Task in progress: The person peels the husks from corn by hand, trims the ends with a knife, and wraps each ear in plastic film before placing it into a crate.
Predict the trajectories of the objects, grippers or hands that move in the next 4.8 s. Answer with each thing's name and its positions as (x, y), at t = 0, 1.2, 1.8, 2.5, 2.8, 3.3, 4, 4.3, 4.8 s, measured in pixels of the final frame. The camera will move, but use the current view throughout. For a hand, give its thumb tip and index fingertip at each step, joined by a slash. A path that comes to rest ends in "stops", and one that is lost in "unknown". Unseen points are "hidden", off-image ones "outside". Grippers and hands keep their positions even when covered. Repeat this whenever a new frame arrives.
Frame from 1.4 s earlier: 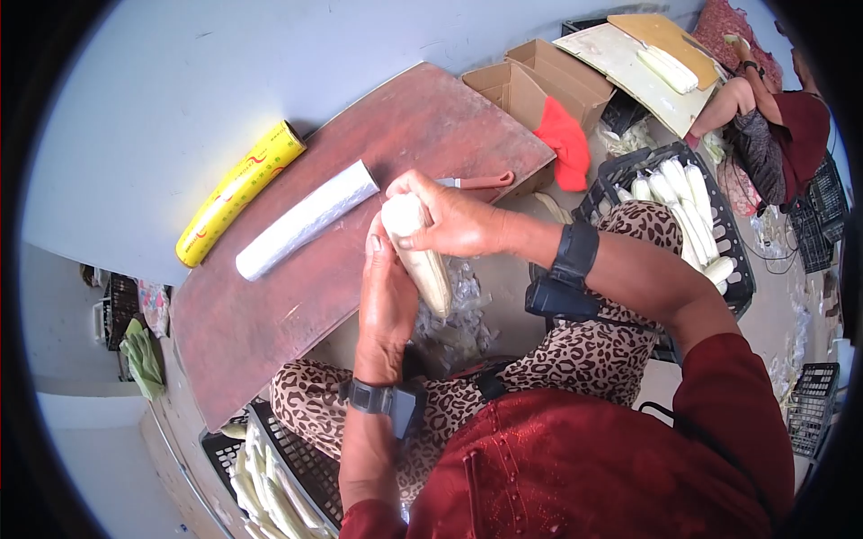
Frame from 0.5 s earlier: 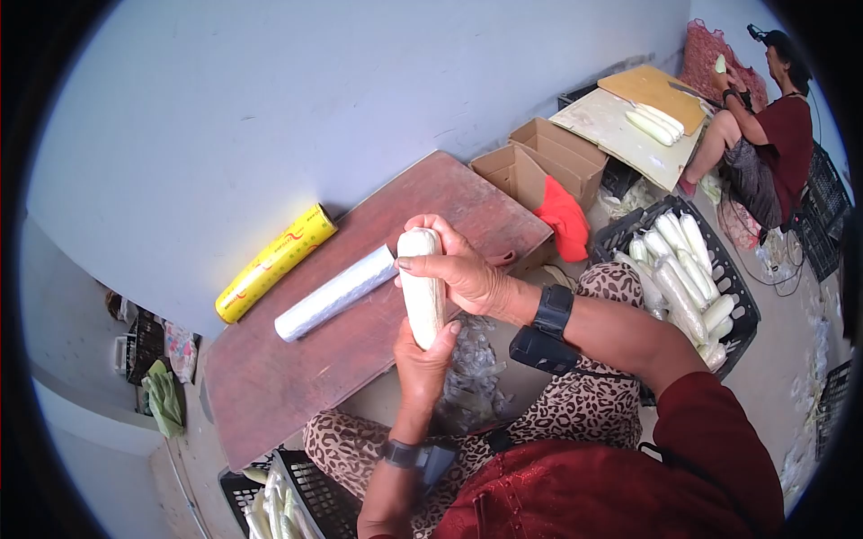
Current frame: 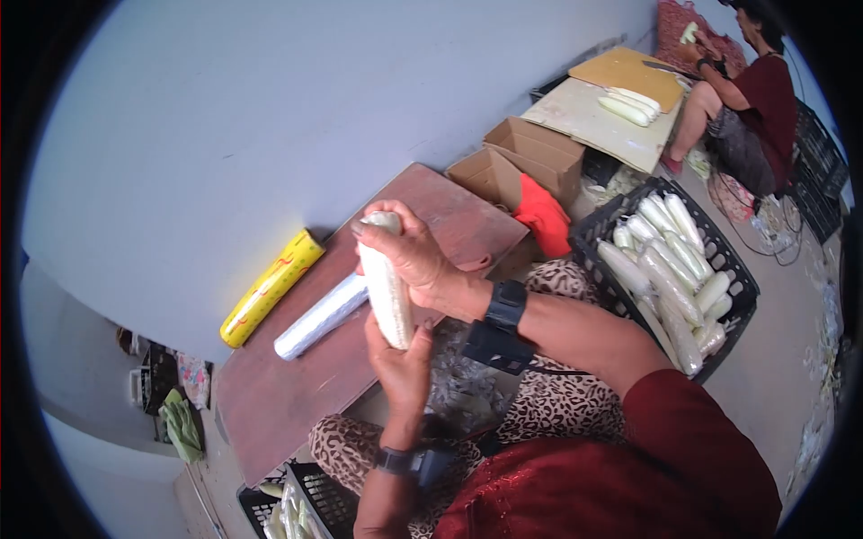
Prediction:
film-wrapped ear of corn: (386, 280) (703, 245) (629, 215) (621, 267) (617, 258) hidden hidden hidden hidden
left hand: (427, 323)/(392, 305) (437, 343)/(432, 331) (453, 336)/(446, 322) (448, 344)/(442, 325) (443, 363)/(439, 342) (445, 368)/(441, 346) (457, 335)/(453, 319) (451, 326)/(446, 314) (454, 336)/(446, 324)
right hand: (359, 228)/(368, 217) (684, 225)/(694, 210) (599, 198)/(609, 184) (586, 235)/(586, 234) (594, 226)/(599, 225) (601, 169)/(609, 155) (626, 120)/(640, 102) (631, 120)/(648, 102) (630, 121)/(641, 124)

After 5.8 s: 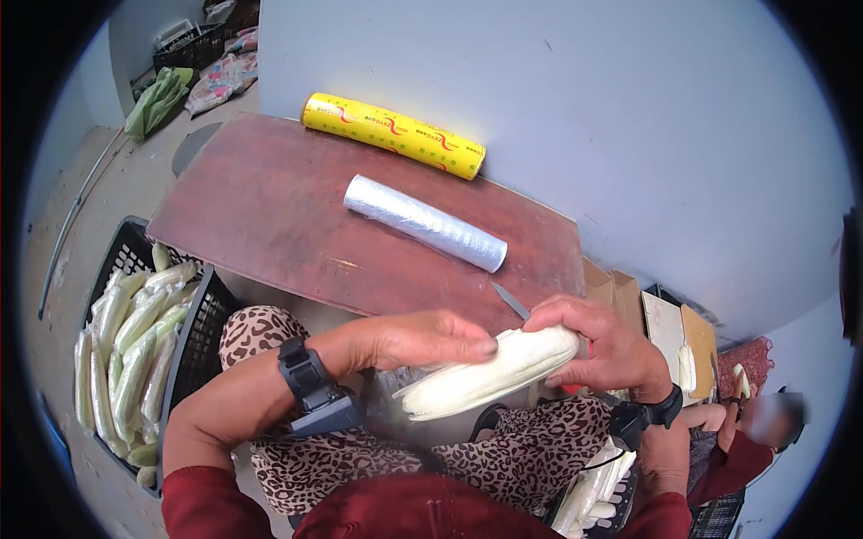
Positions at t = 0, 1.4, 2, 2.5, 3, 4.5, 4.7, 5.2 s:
pale ear of corn with inner husk: (488, 373) (503, 408) (499, 404) (492, 382) (526, 321) (407, 211) stops
thin strip of corn husk: hidden (496, 323) (482, 301) (467, 278) hidden hidden hidden hidden
left hand: (497, 346)/(498, 370) (477, 285)/(470, 297) (450, 248)/(442, 257) (428, 227)/(429, 241) (427, 369)/(432, 316) (418, 245)/(408, 226) stops
right hand: (544, 385)/(530, 327) (552, 407)/(533, 374) (535, 406)/(503, 328) (501, 385)/(489, 348) (549, 320)/(549, 289) (465, 298)/(478, 285) (466, 305)/(475, 296) (467, 323)/(473, 299)

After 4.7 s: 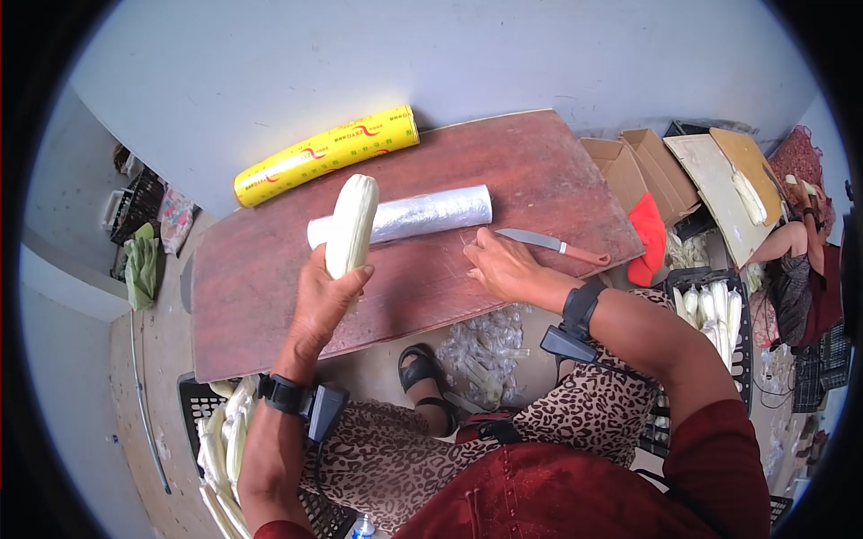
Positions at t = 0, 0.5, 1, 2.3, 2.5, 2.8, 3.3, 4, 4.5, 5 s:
pale ear of corn with inner husk: (351, 236) (359, 232) (430, 235) (410, 199) (420, 217) (430, 239) (428, 243) (431, 240) (411, 246) (417, 243)
left hand: (370, 269)/(355, 252) (376, 266)/(358, 245) (414, 269)/(416, 228) (404, 232)/(408, 198) (403, 244)/(411, 208) (407, 258)/(416, 218) (409, 265)/(415, 228) (415, 264)/(416, 222) (376, 266)/(370, 244) (326, 240)/(331, 249)
right hand: (474, 274)/(479, 260) (485, 291)/(479, 262) (492, 299)/(481, 263) (487, 294)/(473, 254) (487, 295)/(474, 257) (489, 296)/(475, 259) (488, 293)/(468, 244) (461, 267)/(439, 227) (449, 256)/(433, 223) (451, 255)/(434, 221)

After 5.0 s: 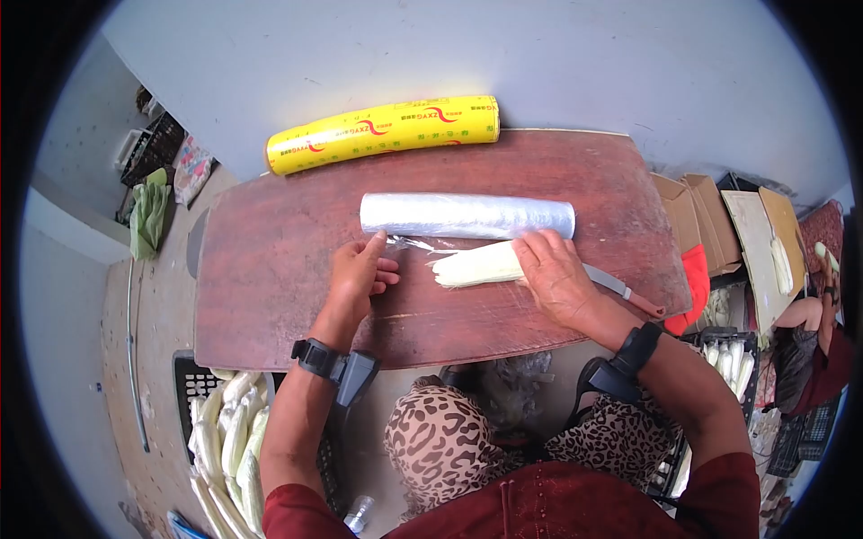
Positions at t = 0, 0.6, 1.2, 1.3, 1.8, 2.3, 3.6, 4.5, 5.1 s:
pale ear of corn with inner husk: (491, 263) (489, 255) (490, 256) (490, 256) (491, 262) (505, 293) (476, 262) (496, 253) (494, 254)
left hand: (382, 237)/(384, 247) (379, 259)/(376, 268) (378, 269)/(362, 267) (374, 264)/(360, 253) (439, 284)/(428, 241) (455, 317)/(447, 265) (431, 316)/(433, 286) (443, 271)/(462, 239) (445, 270)/(462, 241)
right hand: (525, 283)/(517, 243) (522, 278)/(513, 241) (522, 274)/(515, 244) (522, 273)/(514, 244) (530, 267)/(515, 247) (543, 280)/(520, 269) (517, 277)/(499, 245) (547, 256)/(554, 237) (553, 282)/(552, 278)

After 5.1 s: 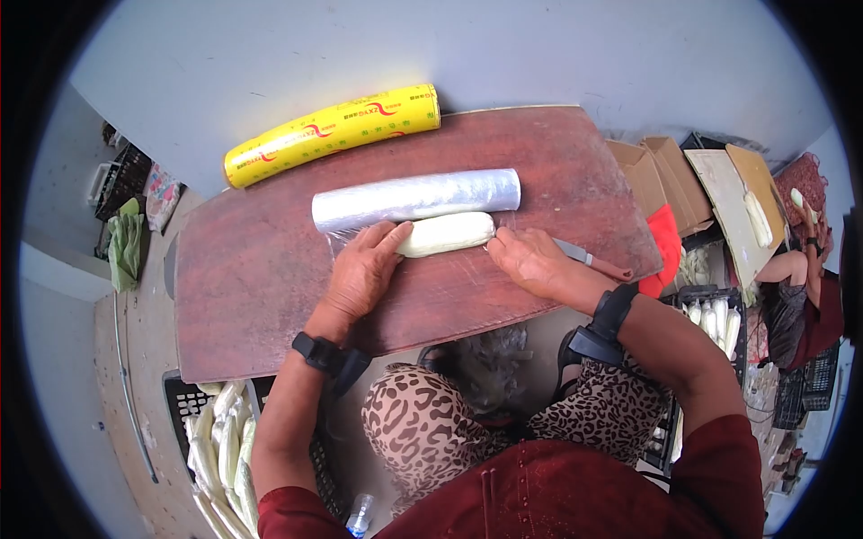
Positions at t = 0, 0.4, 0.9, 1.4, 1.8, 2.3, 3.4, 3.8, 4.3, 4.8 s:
pale ear of corn with inner husk: (441, 234) (440, 234) (440, 230) (447, 226) (447, 262) (449, 263) (441, 258) (437, 259) (430, 258) (447, 252)
roll of clear plastic film: (415, 197) (415, 197) (415, 197) (416, 194) (420, 223) (424, 228) (425, 212) stops
left hand: (395, 256)/(407, 226) (394, 252)/(406, 225) (421, 272)/(406, 217) (415, 253)/(415, 219) (418, 290)/(418, 258) (418, 290)/(417, 256) (419, 272)/(419, 248) (422, 273)/(421, 253) (363, 252)/(353, 234) (425, 280)/(426, 241)
right hand: (507, 256)/(506, 252) (498, 237)/(497, 232) (492, 222)/(496, 217) (490, 215)/(496, 211) (495, 245)/(497, 239) (481, 247)/(487, 221) (461, 295)/(454, 248) (464, 272)/(459, 255) (461, 271)/(456, 251) (480, 249)/(476, 240)

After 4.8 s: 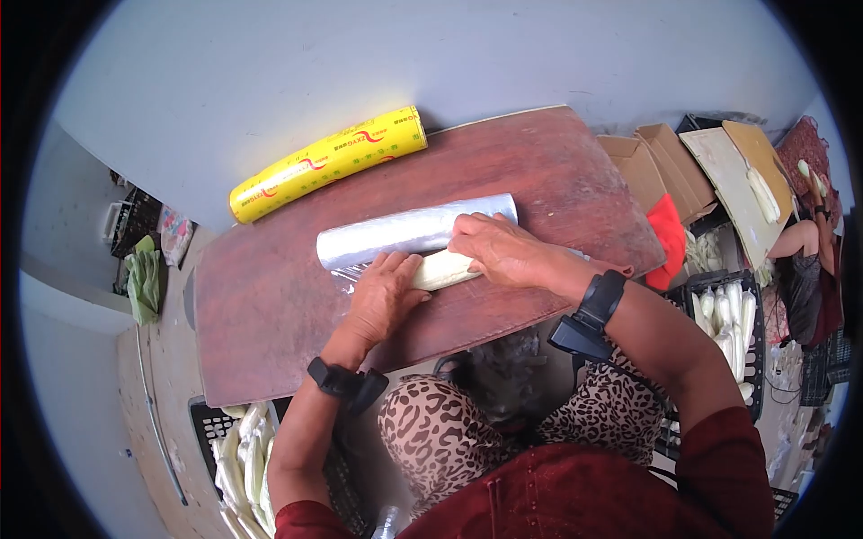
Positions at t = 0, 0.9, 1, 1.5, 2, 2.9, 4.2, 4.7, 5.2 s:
left hand: (422, 298)/(419, 261) (420, 293)/(419, 261) (420, 295)/(419, 262) (418, 294)/(418, 261) (421, 293)/(420, 261) (420, 290)/(426, 266) (321, 261)/(318, 258) (416, 298)/(408, 260) (420, 312)/(407, 280)
right hand: (471, 264)/(466, 255) (482, 242)/(490, 237) (482, 238)/(487, 230) (492, 254)/(495, 251) (467, 275)/(468, 264) (463, 264)/(463, 224) (471, 278)/(462, 250) (470, 279)/(464, 252) (479, 291)/(470, 266)

